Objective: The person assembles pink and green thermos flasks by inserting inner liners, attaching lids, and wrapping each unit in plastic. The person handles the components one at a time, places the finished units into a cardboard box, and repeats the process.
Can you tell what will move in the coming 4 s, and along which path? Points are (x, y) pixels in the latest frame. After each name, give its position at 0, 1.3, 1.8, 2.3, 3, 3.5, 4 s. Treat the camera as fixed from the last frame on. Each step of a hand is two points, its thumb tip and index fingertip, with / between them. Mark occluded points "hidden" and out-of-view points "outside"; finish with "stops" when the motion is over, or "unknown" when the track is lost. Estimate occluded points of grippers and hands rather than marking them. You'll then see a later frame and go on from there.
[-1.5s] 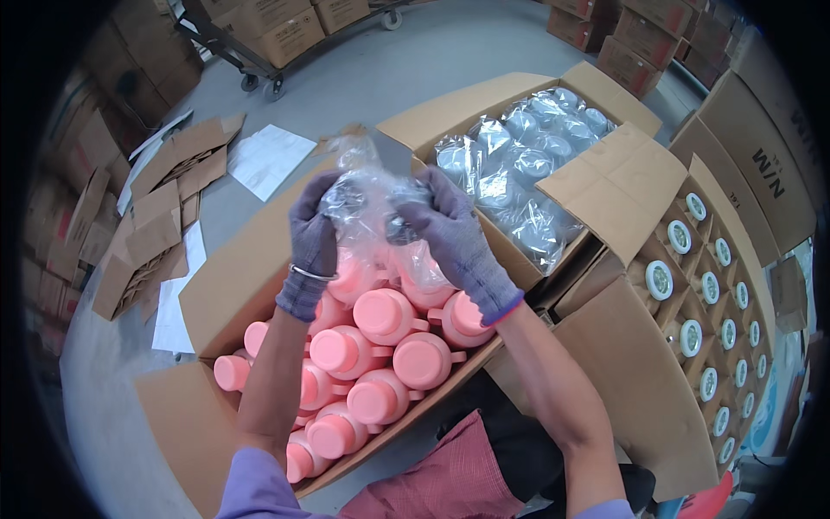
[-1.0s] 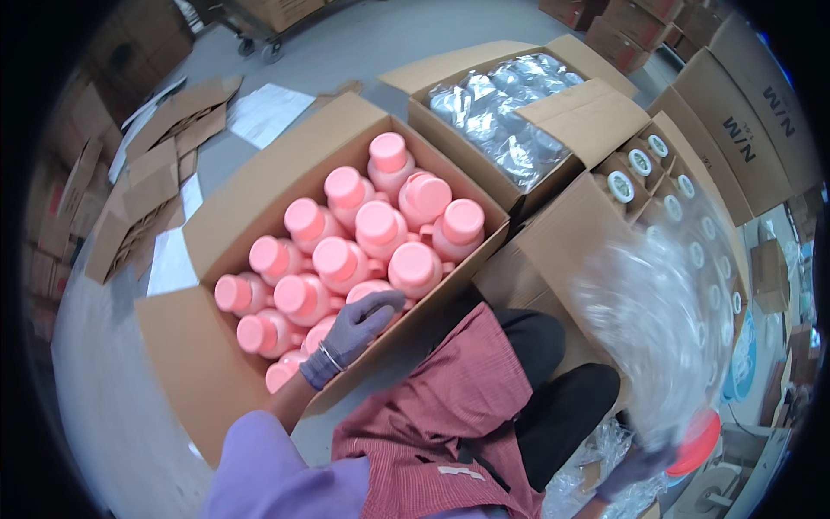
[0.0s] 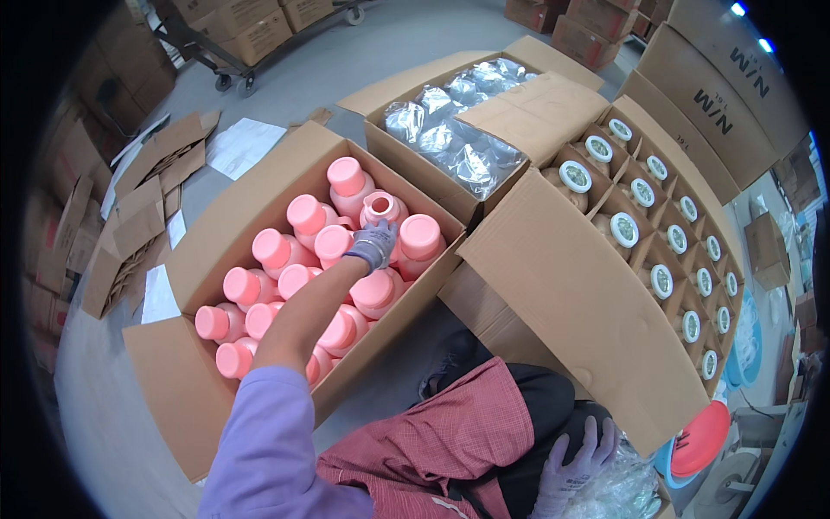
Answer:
pink thermos body with handle: (319, 367) hidden (252, 367) (378, 228) (517, 448) (526, 472) (527, 479)
pink cup lid: (309, 368) (319, 359) (693, 421) (679, 442) (745, 391) (657, 236) (681, 236)
round red tray: (699, 439) (699, 439) (699, 439) (688, 430) (753, 357) (652, 209) (661, 218)
pink base cap with black center: hidden hidden hidden (470, 193) (568, 397) (575, 434) (575, 443)
red-handled pronged tool: hidden hidden hidden (661, 443) (738, 358) (626, 221) (649, 236)
left hand: (387, 261)/(394, 223) (293, 393)/(272, 323) (238, 372)/(233, 349) (223, 275)/(248, 233) (494, 386)/(513, 361) (565, 399)/(568, 398) (589, 407)/(599, 409)
right hand: (568, 439)/(594, 421) (334, 444)/(338, 404) (675, 444)/(687, 443) (681, 463)/(693, 472) (746, 410)/(736, 421) (678, 254)/(671, 260) (554, 478)/(570, 467)

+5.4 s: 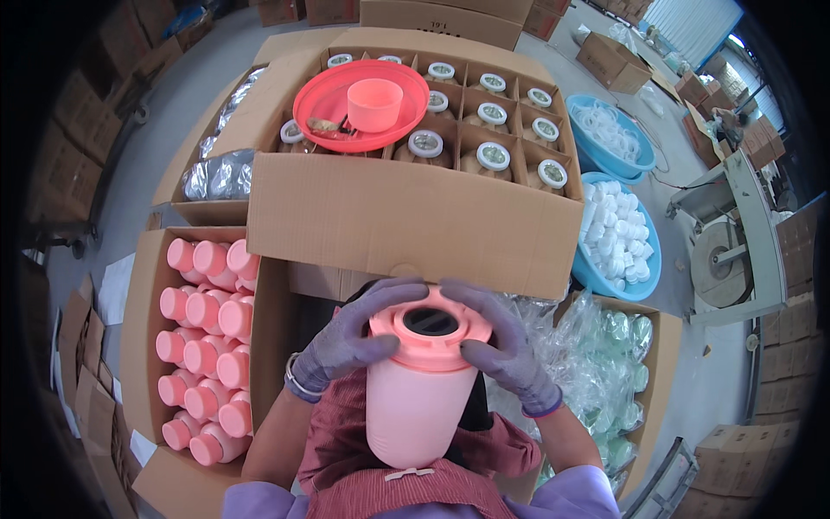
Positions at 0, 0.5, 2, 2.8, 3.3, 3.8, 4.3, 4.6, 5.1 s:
pink thermos body with handle: (418, 396) (423, 396) (423, 396) (423, 396) (410, 414) (414, 427) (461, 440) (424, 458) (443, 467)
pink base cap with black center: (429, 326) (438, 204) (400, 176) (381, 280) (419, 350) (429, 370) (527, 420) (473, 461) (508, 465)
silver glass thermos liner: (550, 175) (550, 175) (505, 215) (418, 356) hidden hidden hidden hidden hidden
left hand: (402, 353)/(417, 286) (371, 197)/(439, 199) (479, 234)/(476, 179) (364, 304)/(363, 283) (391, 375)/(409, 343) (389, 322)/(426, 327) (419, 399)/(425, 401) (429, 402)/(439, 406) (399, 423)/(407, 420)
right hand: (451, 357)/(451, 293) (432, 241)/(463, 169) (469, 368)/(468, 280) (450, 308)/(446, 302) (459, 325)/(428, 316) (467, 391)/(447, 367) (512, 404)/(495, 372) outside/(395, 515) (476, 481)/(465, 410)

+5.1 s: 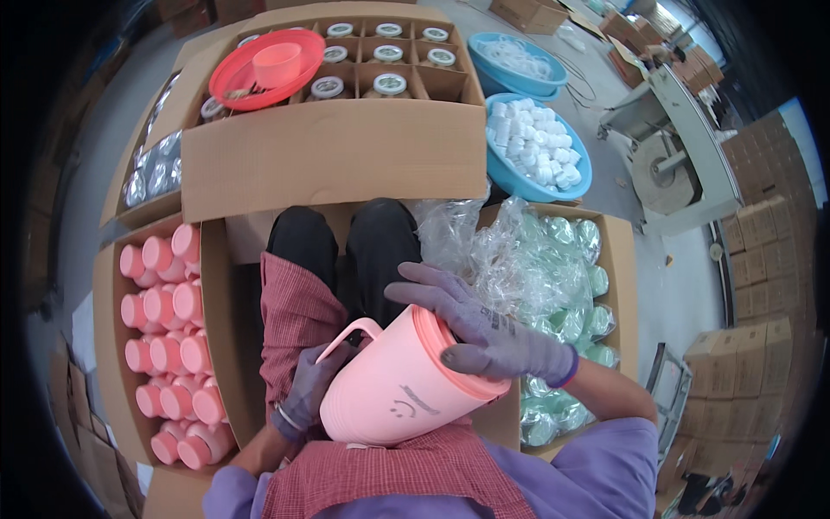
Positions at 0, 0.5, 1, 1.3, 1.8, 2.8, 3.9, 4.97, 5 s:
pink thermos body with handle: (402, 383) (395, 385) (400, 298) (395, 279) (415, 280) (245, 269) (266, 234) (226, 255) (227, 252)
pink base cap with black center: (459, 350) (450, 361) (487, 277) (497, 272) (492, 249) (251, 227) (305, 177) hidden hidden
red-handled pronged tool: (252, 91) (252, 91) (252, 91) (252, 91) (252, 91) (261, 101) (295, 144) hidden hidden
left hand: (353, 354)/(362, 351) (371, 337)/(383, 334) (341, 290)/(352, 267) (354, 280)/(374, 258) (352, 254)/(365, 237) (189, 264)/(211, 262) (206, 248)/(208, 230) (248, 254)/(253, 248) (252, 252)/(257, 246)
right hand: (430, 376)/(396, 296) (434, 389)/(394, 318) (461, 235)/(444, 217) (473, 220)/(462, 207) (478, 227)/(455, 191) (270, 112)/(269, 93) (296, 143)/(301, 154) (517, 138)/(531, 130) (536, 159)/(551, 154)

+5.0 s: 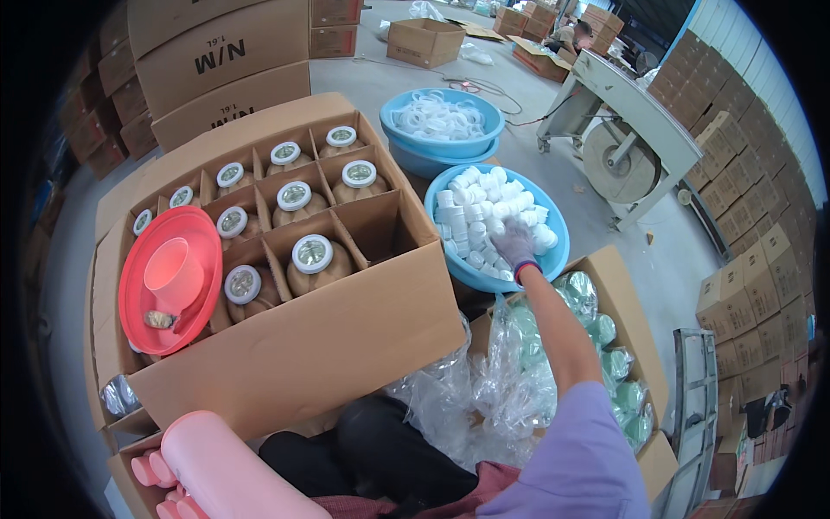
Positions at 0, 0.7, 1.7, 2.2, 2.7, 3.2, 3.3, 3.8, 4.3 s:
pink thermos body with handle: (231, 474) (279, 441) (154, 449) (194, 462) (215, 463) (399, 516) outside stops
pink cup lid: (174, 271) (174, 271) (152, 257) (314, 414) (334, 461) (358, 473) (363, 493) stops
white thermos stopper: (501, 230) (401, 442) (163, 380) hidden hidden hidden hidden hidden hidden
left hand: (256, 478)/(256, 464) (302, 498)/(299, 486) (192, 495)/(179, 470) (259, 510)/(235, 482) (278, 509)/(258, 483) outside outside (289, 509)/(285, 486) (246, 483)/(234, 448)
right hand: (491, 235)/(504, 220) (411, 431)/(381, 404) (167, 291)/(151, 222) (304, 420)/(282, 349) (349, 486)/(306, 364) (394, 460)/(380, 429) (490, 453)/(489, 428) (588, 482)/(587, 486) (614, 477)/(607, 479)

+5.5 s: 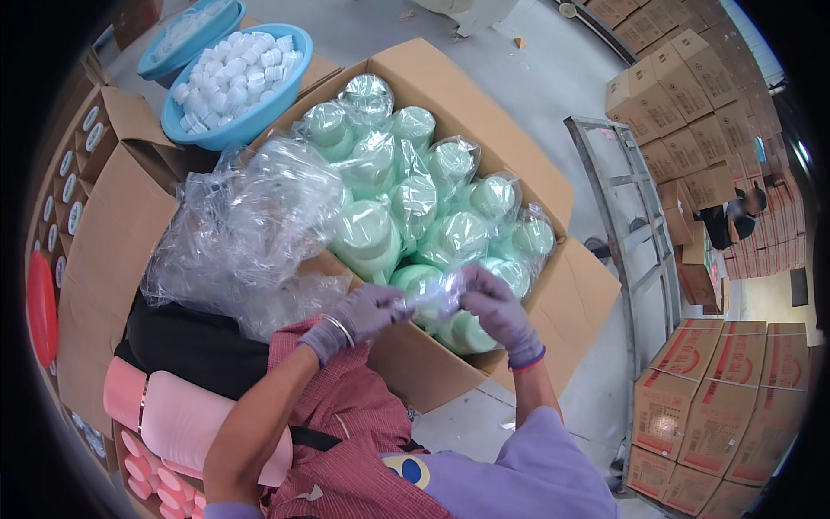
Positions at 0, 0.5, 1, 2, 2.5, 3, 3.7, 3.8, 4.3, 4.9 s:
green thermos flask: (529, 241) (529, 241) (529, 241) hidden hidden hidden (539, 234) (549, 191) (468, 209) (319, 182)
clear plastic bag: (464, 332) (464, 332) (464, 332) (465, 328) (479, 321) (444, 298) (352, 314) (329, 313) stops
clear plastic bag: (499, 279) (510, 280) (514, 281) (519, 254) (539, 211) (532, 235) (314, 178) (294, 182) (294, 182) hidden
clear plastic bag: (532, 235) (532, 235) (532, 235) hidden hidden hidden (550, 229) (584, 181) (455, 225) (303, 125)
clear plastic bag: (431, 296) (406, 285) stops
left hand: (406, 308)/(403, 307) (385, 295)/(373, 290) (389, 305)/(385, 288) (395, 322)/(395, 282) (399, 320)/(398, 290) (410, 306)/(389, 240) (244, 307)/(224, 274) (278, 294)/(268, 243) (283, 303)/(283, 224) (271, 151)/(280, 167)
right hand: (459, 298)/(450, 282) (535, 281)/(535, 285) (532, 290)/(535, 294) (468, 322)/(482, 319) (485, 310)/(483, 305) (419, 274)/(424, 263) (578, 219)/(576, 211) (594, 201)/(588, 190) (499, 254)/(483, 240) (367, 245)/(387, 148)

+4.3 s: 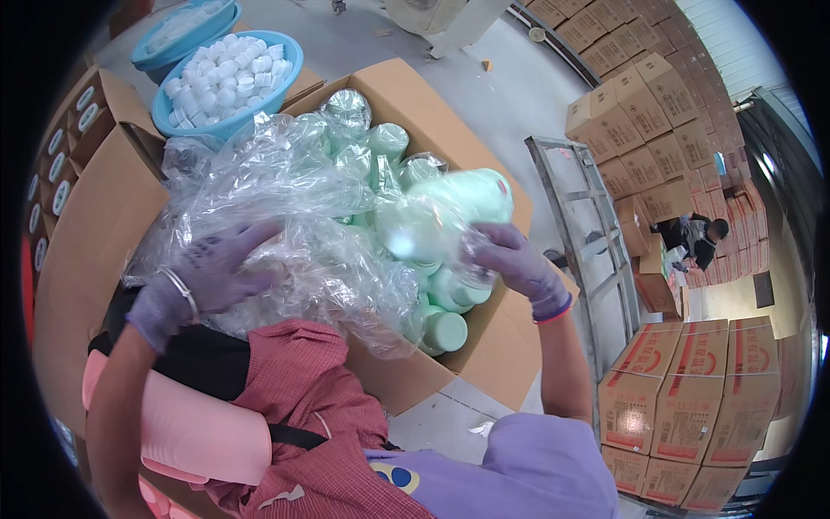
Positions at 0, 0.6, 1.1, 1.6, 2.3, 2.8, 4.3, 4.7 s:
green thermos flask: (447, 211) (322, 178) (278, 164) (349, 185) (518, 220) (488, 250) stops
clear plastic bag: (434, 227) (299, 124) (251, 27) (191, 182) (194, 185) (209, 208) stops
clear plastic bag: (387, 281) (387, 281) (387, 281) (387, 281) (387, 281) (387, 281) (488, 269) (380, 220)
left hand: (274, 293)/(278, 218) (282, 145)/(285, 162) (202, 42)/(226, 36) (209, 273)/(208, 226) (175, 271)/(174, 267) (296, 215)/(322, 181) (363, 257)/(363, 232) (309, 223)/(309, 227)
right hand: (473, 253)/(458, 242) (352, 243)/(377, 156) (390, 84)/(387, 74) (339, 147)/(374, 132) (478, 225)/(494, 213) (410, 263)/(415, 244) (567, 293)/(535, 255) (320, 196)/(329, 175)

